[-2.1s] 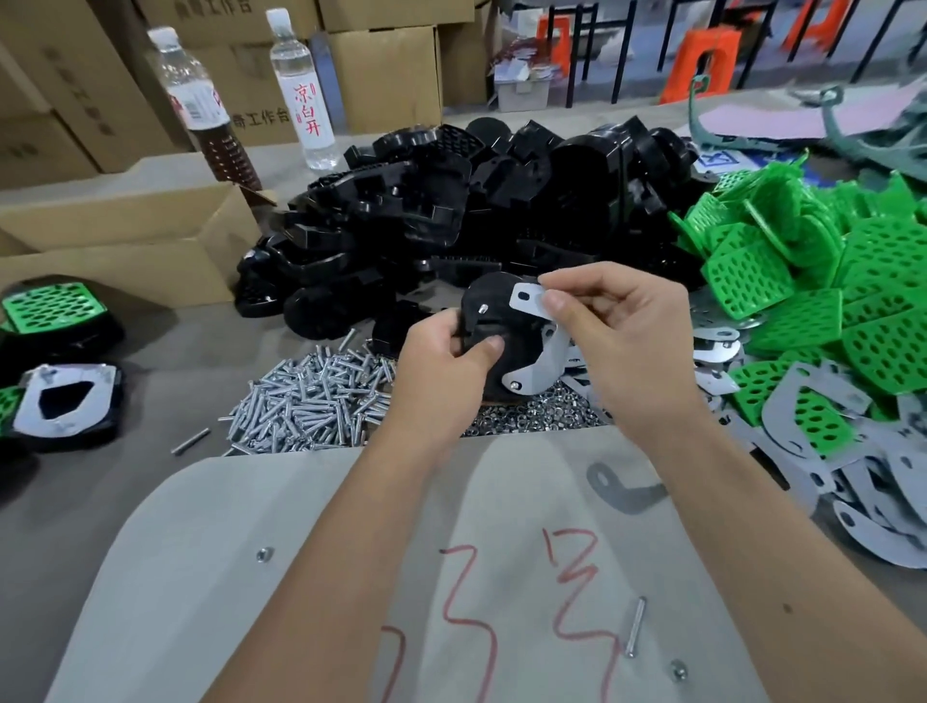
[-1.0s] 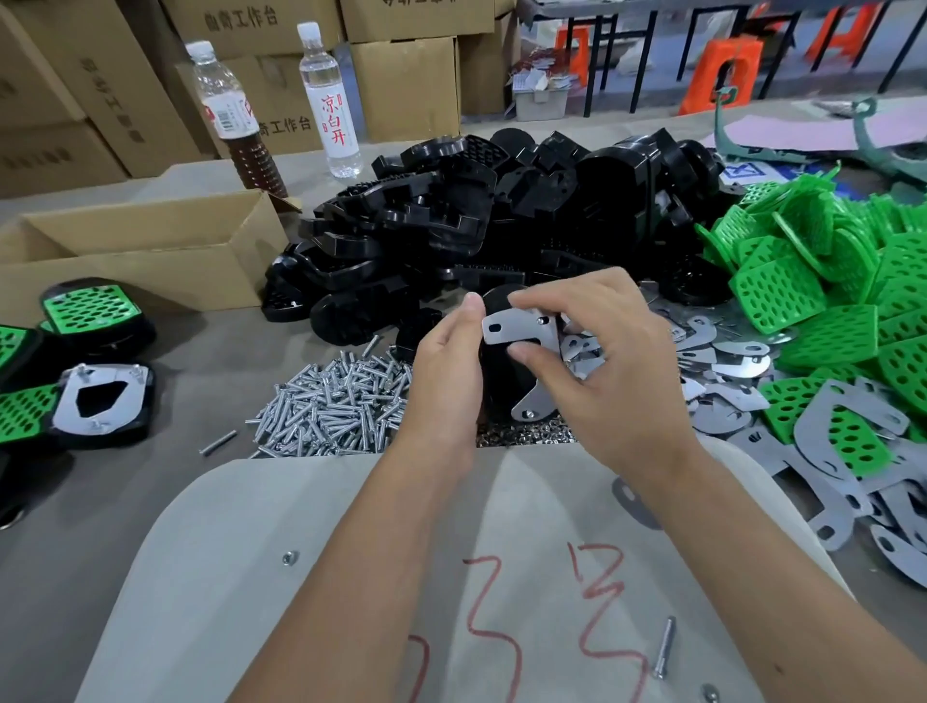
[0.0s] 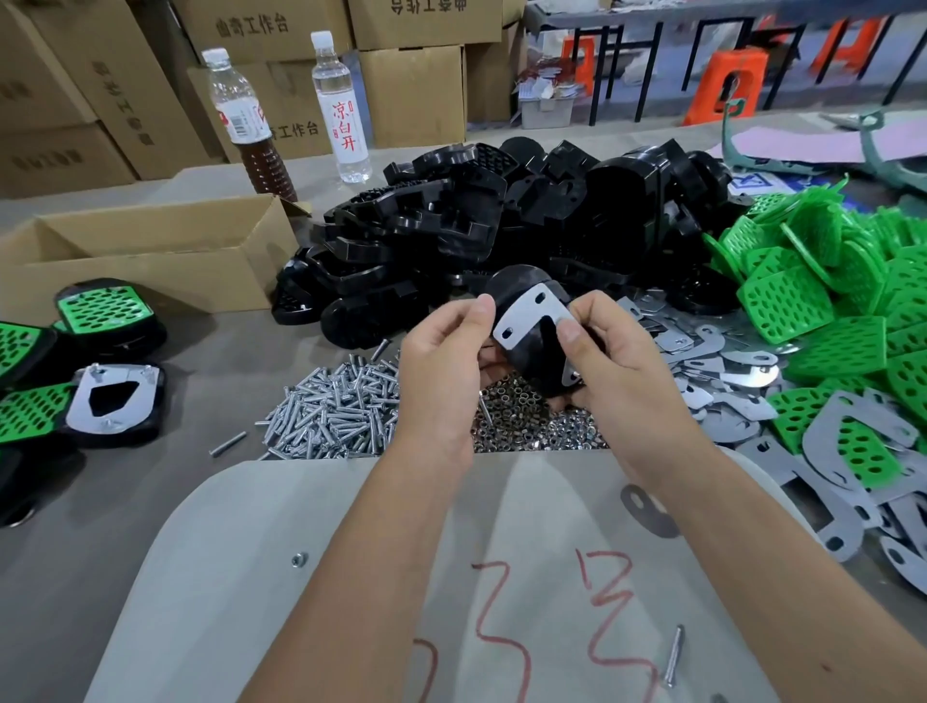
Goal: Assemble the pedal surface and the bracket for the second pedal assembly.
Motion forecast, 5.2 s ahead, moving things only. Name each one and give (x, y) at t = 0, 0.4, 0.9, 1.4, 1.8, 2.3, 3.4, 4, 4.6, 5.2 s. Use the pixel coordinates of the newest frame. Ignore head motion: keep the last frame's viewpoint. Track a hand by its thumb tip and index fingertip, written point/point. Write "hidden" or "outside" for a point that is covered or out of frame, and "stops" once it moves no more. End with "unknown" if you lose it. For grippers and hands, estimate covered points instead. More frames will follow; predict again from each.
black plastic pedal body: (533, 330) (525, 343) (526, 348) (523, 352) (524, 351) (532, 349) (503, 337) (503, 327) (543, 293) (537, 291)
large grey L-shaped metal bracket: (547, 316) (544, 321) (535, 325) (536, 328) (535, 330) (543, 332) (520, 321) (522, 313) (565, 279) (556, 283)
left hand: (487, 300)/(512, 319) (471, 314)/(492, 339) (466, 318)/(472, 307) (465, 321)/(493, 308) (467, 317)/(488, 304) (477, 315)/(502, 308) (463, 298)/(469, 321) (456, 290)/(472, 319) (497, 297)/(521, 326) (541, 338)/(548, 355)
right hand: (560, 319)/(556, 348) (555, 323)/(539, 346) (544, 331)/(537, 357) (549, 337)/(543, 364) (542, 341)/(550, 370) (551, 330)/(561, 370) (536, 350)/(520, 361) (545, 358)/(531, 344) (574, 322)/(563, 313) (562, 327)/(564, 328)

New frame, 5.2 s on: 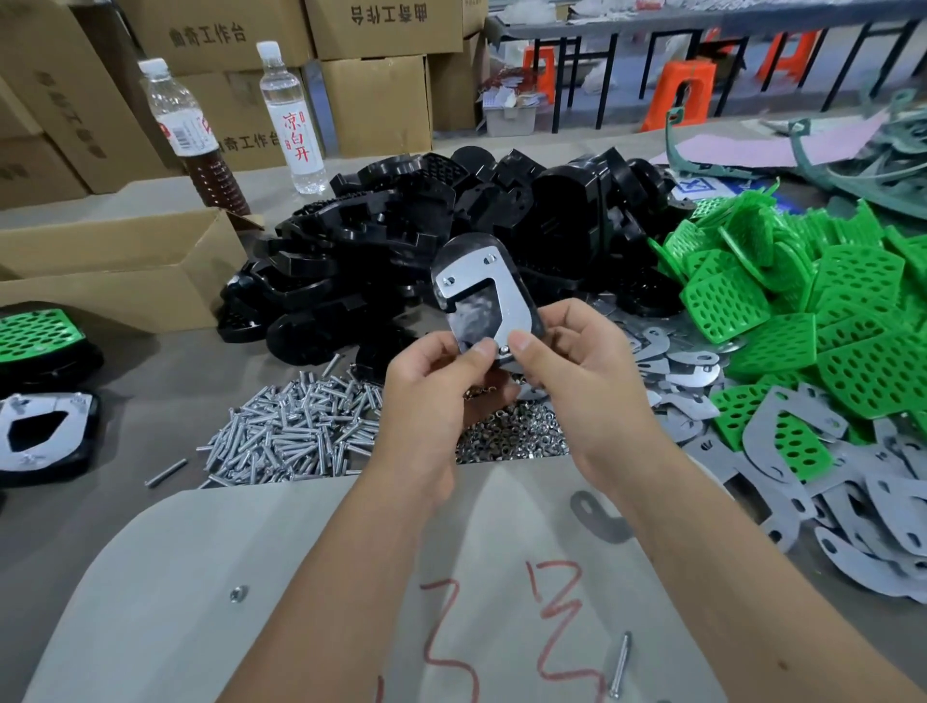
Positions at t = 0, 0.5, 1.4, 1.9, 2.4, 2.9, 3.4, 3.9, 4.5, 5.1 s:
black plastic pedal body: (482, 299) (477, 304) (624, 266) (567, 295) (511, 324) (521, 328) (513, 315) (496, 319) (488, 324) (489, 327)
large grey L-shaped metal bracket: (501, 290) (500, 299) (646, 263) (588, 294) (530, 324) (536, 326) (531, 319) (516, 322) (508, 323) (509, 325)
small grey curved metal bracket: hidden hidden hidden (450, 323) (461, 334) (474, 326) (453, 335) (466, 344) stops
left hand: (490, 346)/(495, 362) (486, 353)/(490, 342) (488, 395)/(513, 351) (430, 316)/(439, 321) (451, 332)/(454, 317) (437, 324)/(460, 320) (455, 336)/(413, 290) (458, 327)/(450, 283) (457, 323)/(440, 330) (472, 326)/(444, 338)
right hand: (509, 334)/(512, 334) (535, 308)/(521, 336) (639, 283)/(625, 287) (589, 304)/(575, 306) (534, 327)/(523, 325) (538, 326)/(530, 331) (537, 317)/(529, 308) (519, 324)/(511, 310) (514, 323)/(505, 313) (513, 329)/(503, 320)

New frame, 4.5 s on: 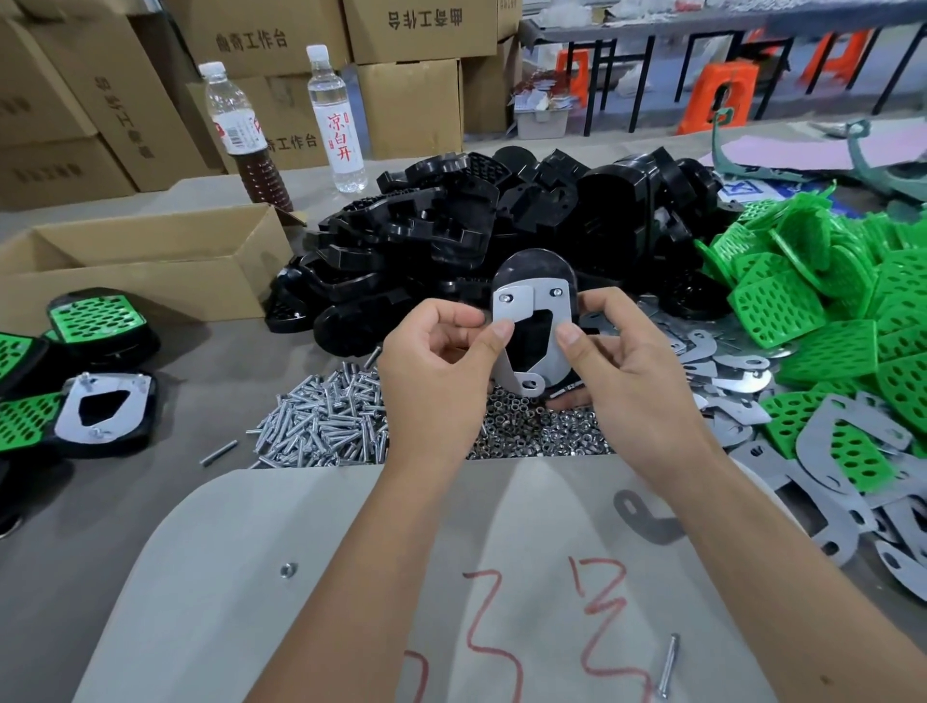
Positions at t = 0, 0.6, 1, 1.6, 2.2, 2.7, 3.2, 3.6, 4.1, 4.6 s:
black plastic pedal body: (535, 322) (535, 324) (525, 325) (501, 337) (459, 327) (482, 336) (537, 355) (535, 355) (534, 360) (520, 351)
large grey L-shaped metal bracket: (555, 322) (555, 323) (548, 322) (526, 333) (483, 321) (507, 333) (564, 367) (561, 363) (560, 369) (546, 354)
small grey curved metal bracket: (507, 342) (514, 343) (508, 343) (486, 353) (447, 342) (471, 350) (515, 375) (512, 374) (511, 379) (500, 371)
small steel nut: hidden hidden hidden hidden hidden (560, 328) (549, 328) (553, 326) (549, 329) (540, 317)
left hand: (503, 320)/(486, 326) (518, 323)/(489, 335) (511, 321)/(509, 333) (486, 327)/(492, 335) (438, 314)/(445, 325) (466, 319)/(474, 331) (532, 336)/(530, 340) (526, 331)/(525, 340) (528, 333)/(528, 339) (504, 332)/(509, 336)
right hand: (561, 322)/(552, 311) (559, 327)/(550, 318) (546, 340)/(530, 314) (529, 377)/(501, 315) (518, 410)/(523, 419) (560, 324)/(561, 313) (559, 326)/(568, 332) (558, 325)/(565, 323) (555, 328)/(561, 318) (573, 314)/(550, 308)

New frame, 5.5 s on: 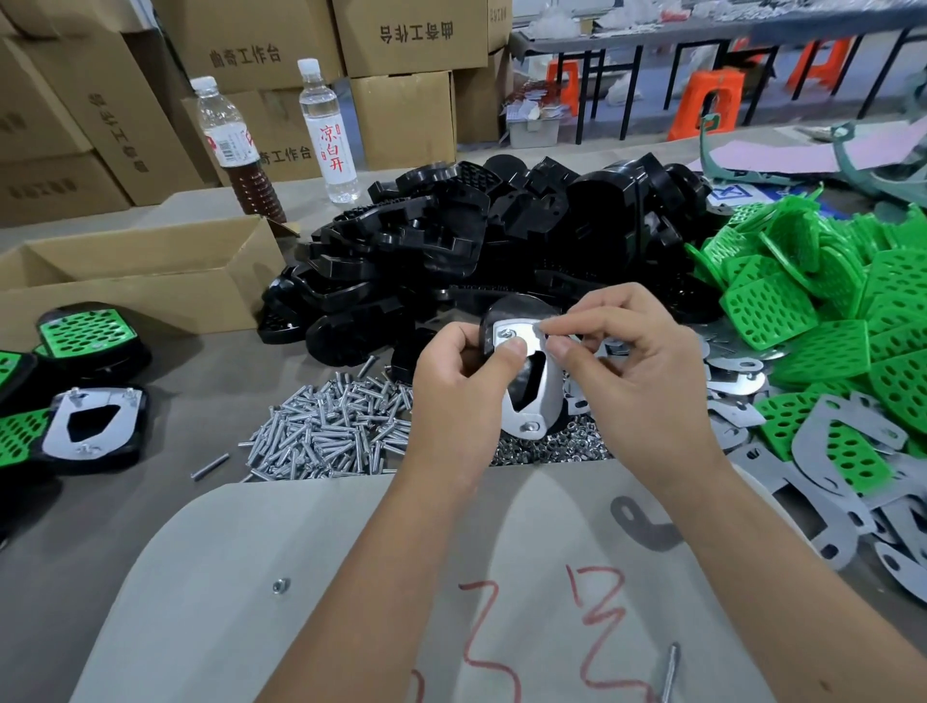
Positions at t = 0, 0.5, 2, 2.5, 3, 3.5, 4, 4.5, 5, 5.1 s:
black plastic pedal body: (524, 365) (525, 360) (523, 337) (538, 341) (523, 338) (538, 340) (451, 335) (446, 340) (467, 317) (475, 316)
large grey L-shaped metal bracket: (550, 374) (551, 371) (543, 334) (558, 335) (543, 332) (556, 333) (479, 335) (468, 339) (485, 317) (493, 316)
small grey curved metal bracket: (508, 386) (511, 380) (528, 337) (544, 339) (527, 336) (541, 340) (444, 347) (435, 352) (473, 326) (482, 325)
small steel nut: (543, 333) (546, 328) hidden hidden hidden hidden (465, 304) (460, 309) (495, 311) (503, 312)
left hand: (517, 341)/(517, 347) (520, 335)/(514, 341) (539, 334)/(517, 341) (554, 343)/(530, 345) (539, 333)/(514, 343) (554, 336)/(526, 344) (445, 314)/(434, 327) (441, 317)/(426, 321) (478, 329)/(458, 326) (485, 330)/(468, 320)
right hand: (550, 342)/(541, 331) (551, 330)/(547, 322) (572, 312)/(577, 353) (587, 310)/(598, 363) (564, 315)/(574, 349) (582, 312)/(595, 373) (539, 341)/(558, 382) (500, 418)/(516, 427) (552, 329)/(526, 336) (548, 330)/(527, 330)

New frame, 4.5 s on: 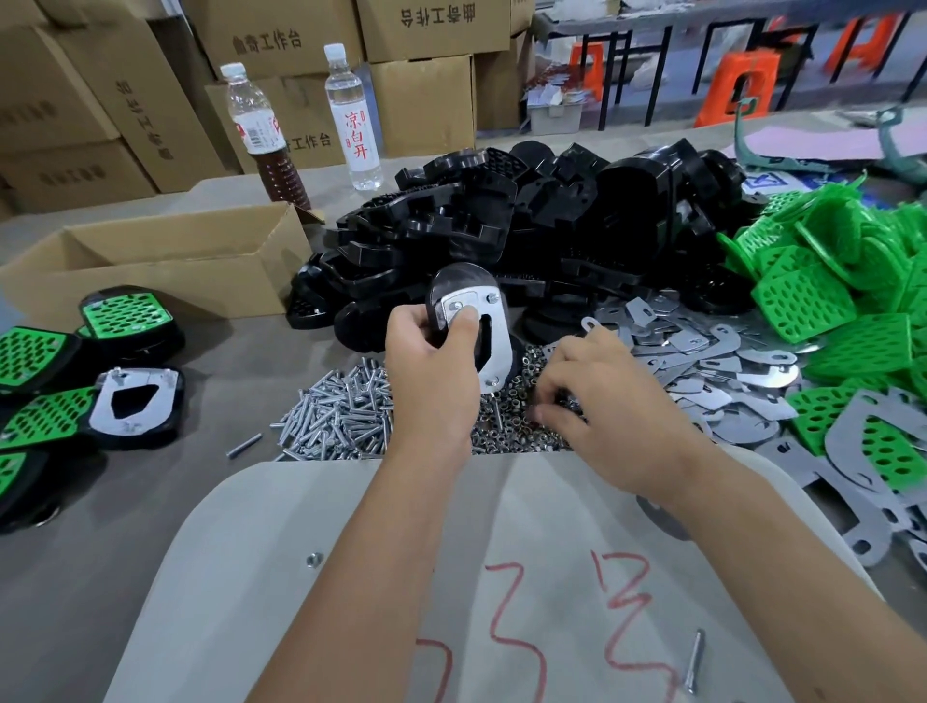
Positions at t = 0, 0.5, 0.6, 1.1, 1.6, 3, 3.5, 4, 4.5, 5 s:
black plastic pedal body: (475, 328) (497, 305) (506, 305) (530, 348) (531, 354) (559, 358) stops
large grey L-shaped metal bracket: (497, 328) (515, 306) (523, 305) (556, 349) (557, 359) (585, 376) stops
small grey curved metal bracket: (463, 339) (503, 314) (513, 313) (521, 365) (518, 373) (554, 379) stops
small steel nut: (490, 297) (525, 300) (533, 301) (551, 314) (550, 322) hidden hidden hidden hidden hidden
small steel nut: hidden (573, 324) (572, 320) (599, 304) (561, 320) (559, 328) (556, 331) (560, 330) (564, 330) (567, 322)
left hand: (471, 304)/(455, 308) (508, 317)/(488, 314) (514, 319)/(499, 308) (529, 332)/(515, 331) (526, 351)/(529, 340) (562, 337)/(556, 335) (548, 344)/(553, 332) (555, 351)/(554, 335) stops
right hand: (526, 407)/(542, 416) (582, 319)/(557, 325) (578, 320)/(558, 319) (608, 305)/(583, 298) (575, 326)/(572, 312) (556, 333)/(567, 312) (554, 339)/(561, 321) (565, 336)/(566, 321) (565, 342)/(570, 335) (574, 330)/(570, 319)

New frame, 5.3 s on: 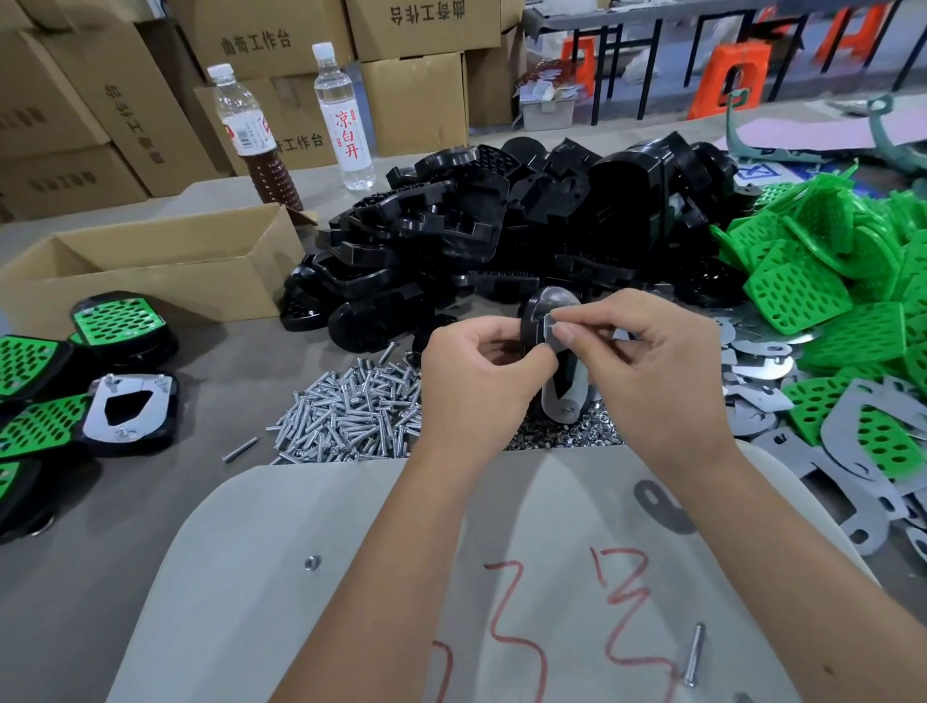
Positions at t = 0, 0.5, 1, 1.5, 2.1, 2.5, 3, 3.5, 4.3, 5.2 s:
large grey L-shaped metal bracket: (578, 377) (571, 392) (577, 385) (571, 395) (573, 392) (573, 394) (579, 390) (576, 394) (565, 397) (564, 398)
right hand: (563, 328)/(553, 318) (558, 332)/(553, 327) (556, 332)/(551, 324) (560, 313)/(581, 340) (565, 324)/(562, 333) (566, 329)/(558, 325) (557, 330)/(568, 337) (558, 324)/(563, 337) (562, 319)/(574, 333) (561, 328)/(562, 330)

